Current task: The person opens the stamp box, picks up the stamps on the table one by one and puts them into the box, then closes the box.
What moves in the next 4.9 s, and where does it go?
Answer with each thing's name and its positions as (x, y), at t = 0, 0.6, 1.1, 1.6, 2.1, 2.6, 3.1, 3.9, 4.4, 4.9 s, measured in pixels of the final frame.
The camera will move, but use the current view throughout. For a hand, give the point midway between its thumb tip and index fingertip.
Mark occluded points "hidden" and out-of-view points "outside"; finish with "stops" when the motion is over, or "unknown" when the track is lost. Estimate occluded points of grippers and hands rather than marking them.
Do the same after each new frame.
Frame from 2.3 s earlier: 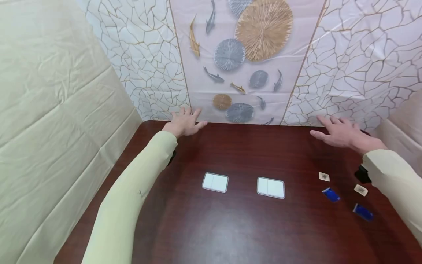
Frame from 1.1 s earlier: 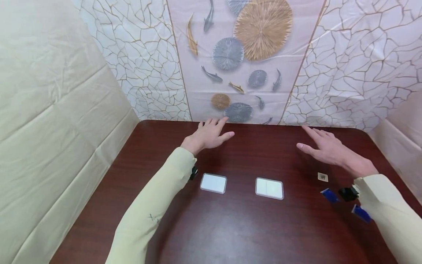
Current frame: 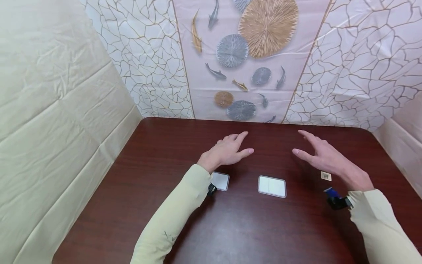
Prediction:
left hand: (253, 140) (260, 151) (267, 163) (268, 173) (268, 180) (267, 183) stops
right hand: (299, 141) (288, 146) (280, 153) (279, 167) (277, 178) (274, 184) stops

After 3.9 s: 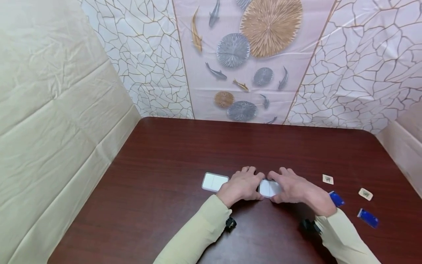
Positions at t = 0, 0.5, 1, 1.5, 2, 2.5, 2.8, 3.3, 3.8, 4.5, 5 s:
clear plastic stamp box lid: (272, 189) (273, 189) (273, 189) (273, 189) (276, 184) (280, 180) (279, 173) (278, 168) (277, 166) (273, 168) (273, 169)
right hand: (273, 190) (273, 189) (273, 189) (274, 189) (279, 186) (280, 181) (280, 174) (279, 168) (278, 165) (276, 168) (275, 170)

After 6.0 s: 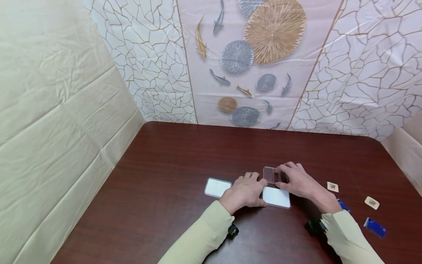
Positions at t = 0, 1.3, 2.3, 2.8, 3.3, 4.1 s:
left hand: (270, 194) (261, 188) (237, 182) (226, 181) (218, 182) (214, 186)
right hand: (278, 177) (274, 175) (255, 174) (245, 174) (238, 176) (225, 183)

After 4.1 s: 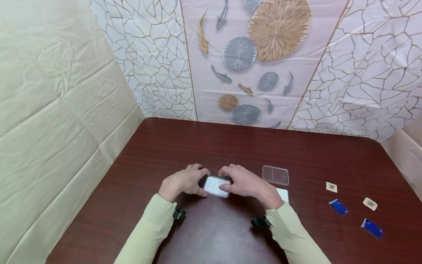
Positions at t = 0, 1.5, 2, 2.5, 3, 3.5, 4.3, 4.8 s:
clear plastic stamp box lid: (217, 186) (220, 187) (219, 187) (219, 186) (220, 185) (224, 182) (224, 178) (224, 175)
right hand: (225, 182) (220, 189) (220, 189) (221, 189) (222, 188) (227, 184) (227, 180) (227, 178)

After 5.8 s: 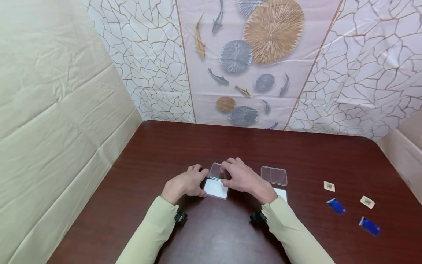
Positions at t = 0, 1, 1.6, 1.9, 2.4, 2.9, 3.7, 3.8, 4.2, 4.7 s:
clear plastic stamp box lid: (222, 174) (223, 165) (222, 165) (221, 167) stops
right hand: (227, 176) (226, 168) (225, 168) (225, 170) (225, 172) (229, 171) (238, 172) (239, 172) (247, 173) (255, 175)

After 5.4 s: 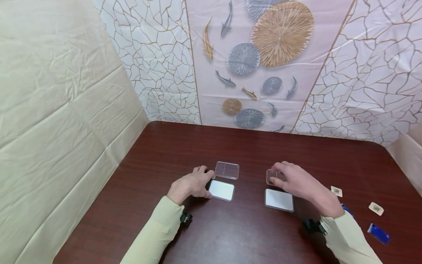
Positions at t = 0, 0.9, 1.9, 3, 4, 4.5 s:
right hand: (274, 177) (297, 171) (317, 170) (331, 177) (338, 185) (339, 189)

